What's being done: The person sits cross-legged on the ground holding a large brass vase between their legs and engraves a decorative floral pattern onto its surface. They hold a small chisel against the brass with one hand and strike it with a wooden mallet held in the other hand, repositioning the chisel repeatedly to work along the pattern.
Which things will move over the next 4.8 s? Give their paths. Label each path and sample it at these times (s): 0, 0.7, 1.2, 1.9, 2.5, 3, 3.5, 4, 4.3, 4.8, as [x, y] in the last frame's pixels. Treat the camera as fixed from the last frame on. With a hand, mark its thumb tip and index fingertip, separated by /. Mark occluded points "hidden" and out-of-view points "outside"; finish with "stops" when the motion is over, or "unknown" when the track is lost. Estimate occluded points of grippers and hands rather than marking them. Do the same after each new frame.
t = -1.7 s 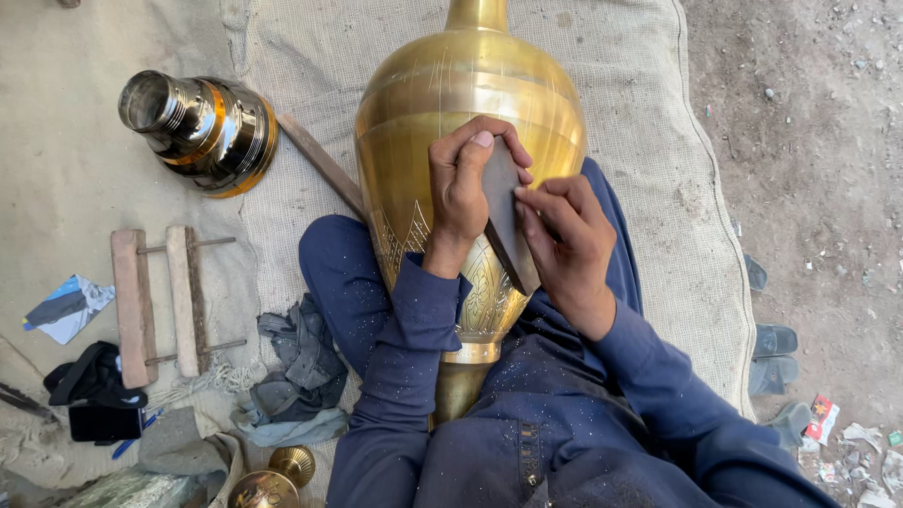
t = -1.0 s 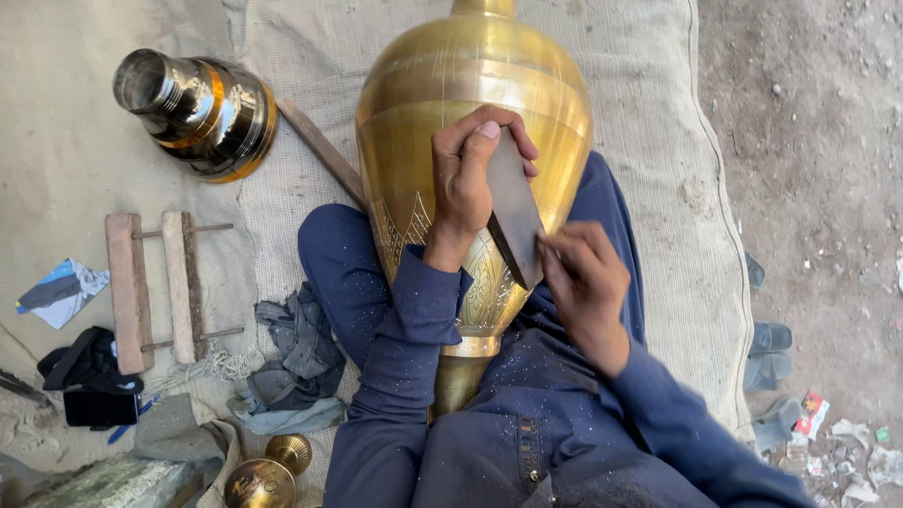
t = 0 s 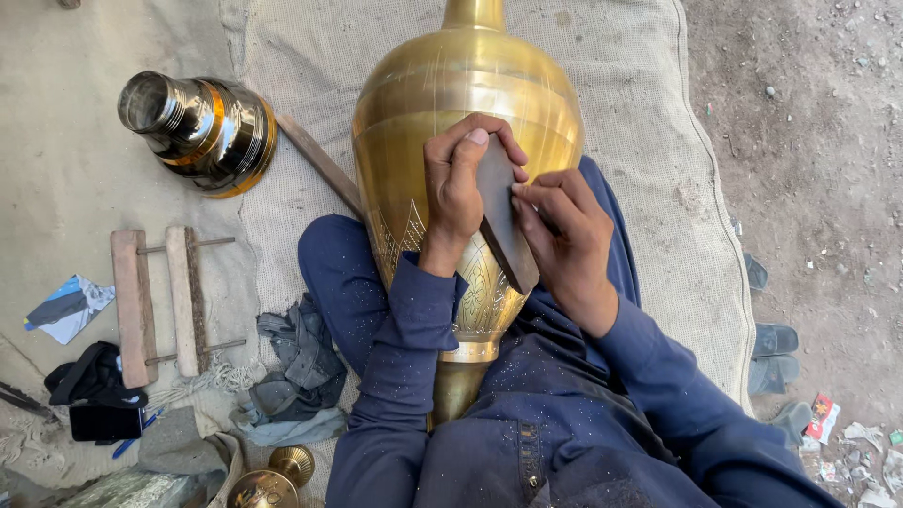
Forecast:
small metal chisel: [521, 196] [536, 239] [524, 202] [544, 256] [516, 190] [560, 269] [524, 231] [539, 261] [521, 238] [535, 259]
right hand: [527, 217]/[530, 203] [533, 242]/[534, 229] [527, 220]/[529, 204] [539, 248]/[539, 237] [519, 210]/[522, 195] [547, 273]/[553, 250] [526, 241]/[527, 223] [537, 258]/[538, 245] [520, 243]/[523, 229] [528, 250]/[533, 239]

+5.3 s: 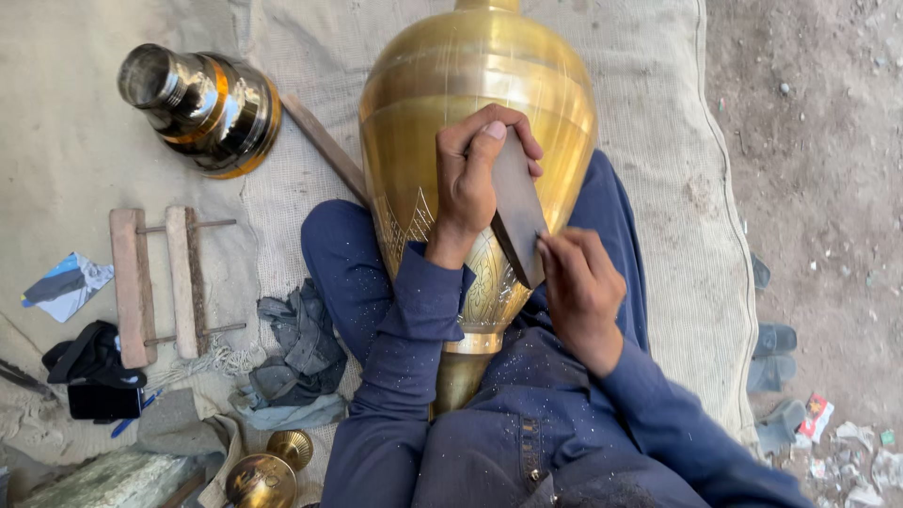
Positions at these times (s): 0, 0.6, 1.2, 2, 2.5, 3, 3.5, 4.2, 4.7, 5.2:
small metal chisel: [542, 240] [520, 182] [538, 251] [530, 228] [539, 251] [538, 237] [529, 207] [536, 240] [542, 245] [546, 249]
right hand: [538, 238]/[545, 230] [525, 203]/[533, 192] [534, 242]/[539, 233] [526, 229]/[535, 221] [530, 243]/[539, 235] [531, 233]/[540, 229] [525, 211]/[533, 204] [528, 236]/[537, 230] [534, 237]/[543, 230] [542, 250]/[549, 243]

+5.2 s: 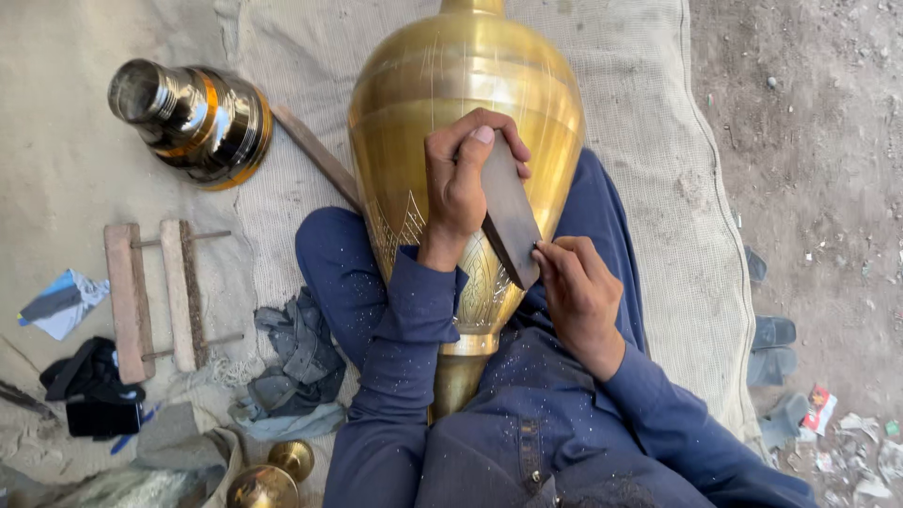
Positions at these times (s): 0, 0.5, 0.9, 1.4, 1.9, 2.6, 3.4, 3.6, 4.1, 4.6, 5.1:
gray rectangular sharpening stone: [509, 209] [506, 208] [502, 208] [509, 209] [231, 310] [269, 344] stops
small metal chisel: [539, 250] [531, 231] [528, 226] [537, 253] [584, 277] [512, 269] [391, 201] [396, 193] [412, 188] [415, 189] [429, 186]
dark wooden mallet stick: hidden hidden hidden hidden hidden hidden hidden [663, 292] [610, 249] [593, 167] [580, 131]
left hand: [483, 128]/[515, 144] [481, 126]/[516, 141] [481, 127]/[515, 143] [482, 126]/[514, 140] [172, 223]/[200, 225] [385, 269]/[398, 266] [408, 212]/[389, 188] [414, 199]/[392, 174] [432, 193]/[410, 170] [433, 192]/[410, 163] [445, 195]/[422, 158]
right hand: [535, 252]/[542, 244] [532, 240]/[535, 223] [526, 234]/[525, 217] [536, 262]/[540, 248] [581, 280]/[584, 274] [547, 295]/[552, 290] [628, 308]/[640, 292] [640, 286]/[669, 280] [594, 270]/[611, 246] [600, 216]/[602, 131] [568, 165]/[515, 101]

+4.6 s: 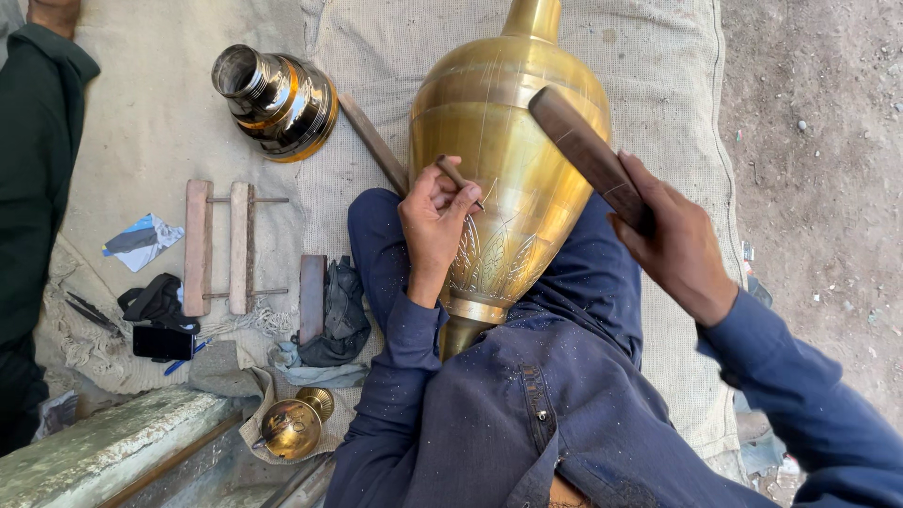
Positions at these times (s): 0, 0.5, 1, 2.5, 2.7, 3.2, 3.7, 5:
small metal chisel: [459, 181] [472, 179] [474, 183] [477, 184] [478, 186] [479, 190] [480, 195] [481, 200]
dark wooden mallet stick: [614, 181] [606, 149] [622, 165] [606, 158] [613, 157] [624, 169] [627, 172] [607, 175]
left hand: [474, 185]/[457, 158] [484, 188]/[469, 155] [487, 192]/[471, 163] [491, 196]/[478, 163] [492, 197]/[478, 165] [493, 201]/[477, 170] [495, 205]/[476, 176] [493, 211]/[483, 185]
right hand: [615, 223]/[626, 151] [593, 176]/[557, 119] [577, 189]/[545, 127] [583, 203]/[557, 127] [588, 200]/[561, 126] [594, 210]/[564, 139] [592, 214]/[563, 143] [598, 216]/[570, 129]

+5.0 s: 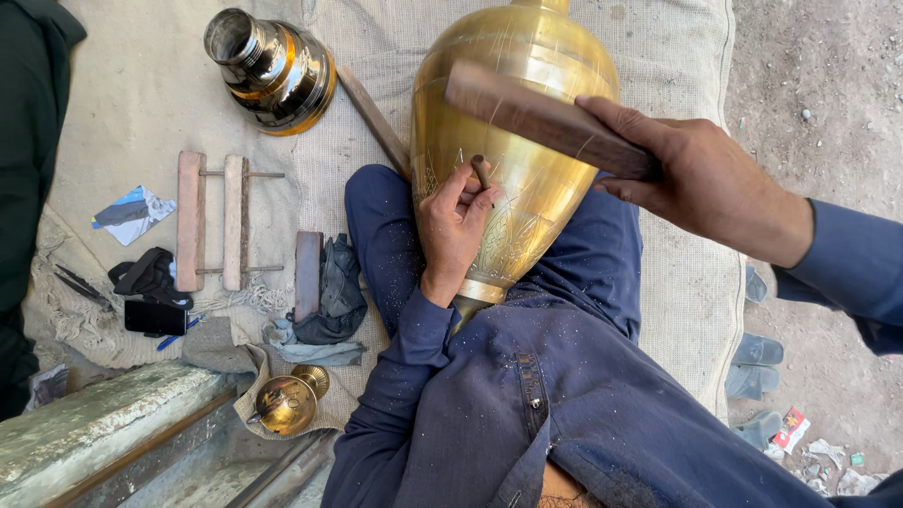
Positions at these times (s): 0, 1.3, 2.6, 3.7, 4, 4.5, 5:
small metal chisel: [483, 176] [483, 187] [470, 151] [472, 160] stops
dark wooden mallet stick: [614, 150] [647, 160] [600, 100] [649, 124] [610, 116] [646, 129] [615, 130]
left hand: [494, 189]/[484, 161] [498, 196]/[483, 167] [484, 161]/[467, 130] [486, 172]/[465, 138] [488, 172]/[471, 140] stops
right hand: [603, 193]/[578, 100] [607, 199]/[580, 117] [590, 141]/[546, 68] [598, 168]/[558, 93] [598, 168]/[560, 93] [598, 179]/[560, 103] [605, 189]/[565, 111]

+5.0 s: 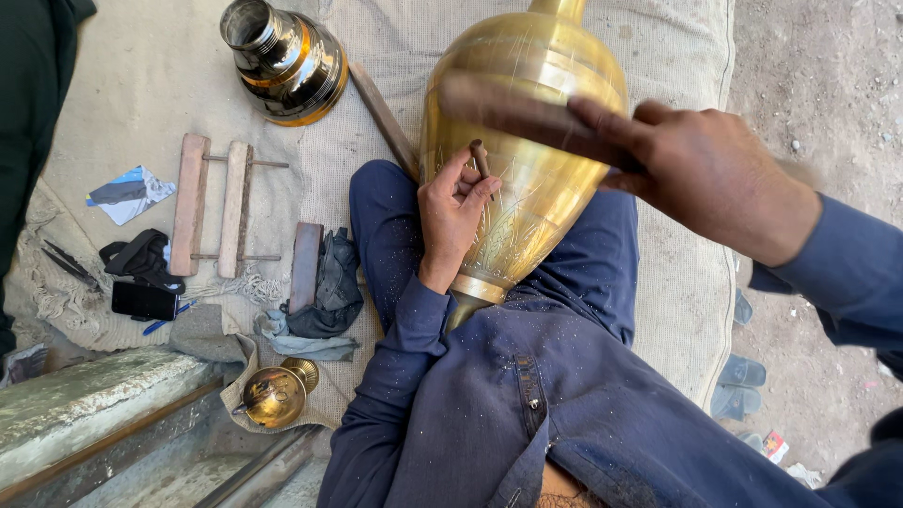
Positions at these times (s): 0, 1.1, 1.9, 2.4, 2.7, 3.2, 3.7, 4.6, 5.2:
small metal chisel: [483, 164] [486, 181] [486, 185] [487, 183] [489, 183] [487, 187] [488, 188] [495, 134] [498, 135]
dark wooden mallet stick: [625, 138] [650, 160] [647, 164] [611, 157] [626, 159] [624, 165] [667, 161] [639, 103] [640, 104]
left hand: [497, 180]/[481, 146] [499, 188]/[484, 157] [497, 195]/[484, 165] [499, 197]/[486, 169] [500, 197]/[490, 171] [497, 201]/[487, 172] [496, 200]/[484, 174] [507, 150]/[497, 109] [511, 152]/[499, 112]
right hand: [612, 195]/[577, 117] [607, 206]/[581, 128] [606, 211]/[579, 132] [611, 200]/[587, 124] [609, 206]/[585, 121] [614, 204]/[586, 136] [627, 190]/[606, 126] [626, 139]/[606, 73] [637, 145]/[611, 74]

